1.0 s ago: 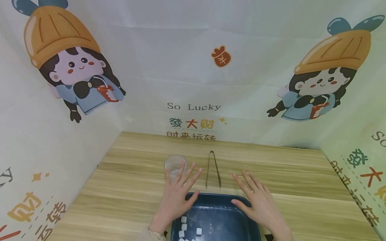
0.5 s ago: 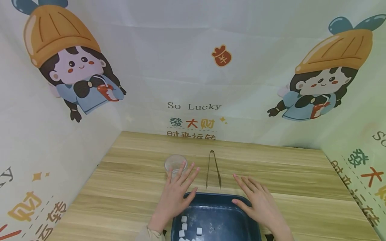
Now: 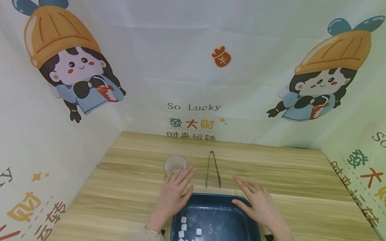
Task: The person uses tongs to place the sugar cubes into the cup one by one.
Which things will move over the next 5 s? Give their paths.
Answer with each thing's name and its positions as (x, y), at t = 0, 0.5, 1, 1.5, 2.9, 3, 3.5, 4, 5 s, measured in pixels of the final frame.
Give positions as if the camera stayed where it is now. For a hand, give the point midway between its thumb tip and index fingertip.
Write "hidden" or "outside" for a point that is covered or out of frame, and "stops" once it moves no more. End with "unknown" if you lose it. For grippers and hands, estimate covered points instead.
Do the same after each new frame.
left hand: (190, 174) (185, 172) (178, 167) (170, 164) (164, 155) (165, 154) (171, 155) (175, 159) (175, 159)

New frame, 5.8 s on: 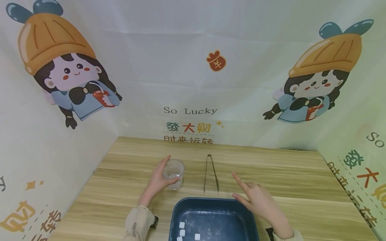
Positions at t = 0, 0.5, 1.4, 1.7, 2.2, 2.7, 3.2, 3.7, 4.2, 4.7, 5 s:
right hand: (225, 179) (224, 178) (219, 175) (219, 173) (220, 171) (219, 167) (214, 163) (211, 163) (208, 163) (205, 164) (205, 162)

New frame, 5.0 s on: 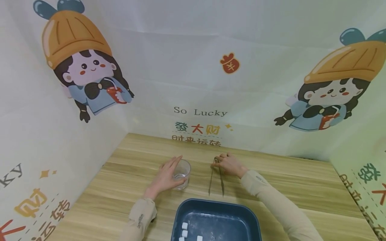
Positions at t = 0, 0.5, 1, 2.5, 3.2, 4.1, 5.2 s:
metal tongs: (217, 176) (216, 177) (216, 177) (230, 171) (236, 168) (230, 169) (234, 167)
right hand: (211, 164) (209, 164) (209, 166) (228, 167) (232, 165) (229, 169) (230, 173)

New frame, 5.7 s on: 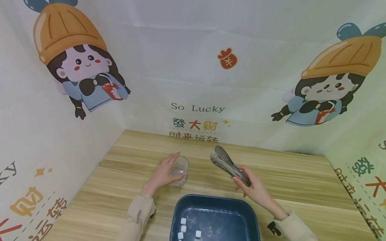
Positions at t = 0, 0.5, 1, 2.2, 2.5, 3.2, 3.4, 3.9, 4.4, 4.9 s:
metal tongs: (230, 166) (231, 171) (231, 180) (224, 205) (224, 214) (220, 225) (220, 227) (218, 229) stops
right hand: (226, 170) (228, 175) (229, 181) (225, 202) (225, 210) (220, 218) (219, 219) (219, 224) stops

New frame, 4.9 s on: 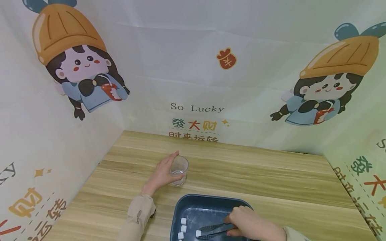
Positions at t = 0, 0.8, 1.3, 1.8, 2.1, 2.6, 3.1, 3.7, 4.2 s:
metal tongs: (218, 230) (221, 226) (224, 218) (227, 206) (229, 196) (231, 184) (230, 177) (221, 167) (214, 162)
white sugar cube: (198, 233) (201, 227) (203, 218) (205, 204) (207, 193) (208, 178) (208, 170) (200, 159) (194, 155)
right hand: (217, 223) (222, 220) (225, 213) (228, 203) (231, 196) (231, 184) (229, 178) (221, 169) (214, 163)

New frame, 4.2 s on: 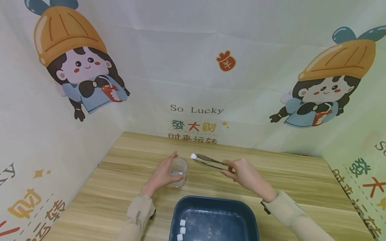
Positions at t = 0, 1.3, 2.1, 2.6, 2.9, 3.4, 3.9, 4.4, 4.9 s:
metal tongs: (213, 163) (201, 162) (202, 163) (206, 164) (208, 166) (215, 171) (221, 176) (222, 187) (221, 198)
white sugar cube: (194, 156) (181, 159) hidden hidden hidden hidden hidden hidden hidden
right hand: (214, 165) (204, 165) (205, 166) (207, 166) (210, 168) (216, 173) (223, 178) (224, 187) (225, 196)

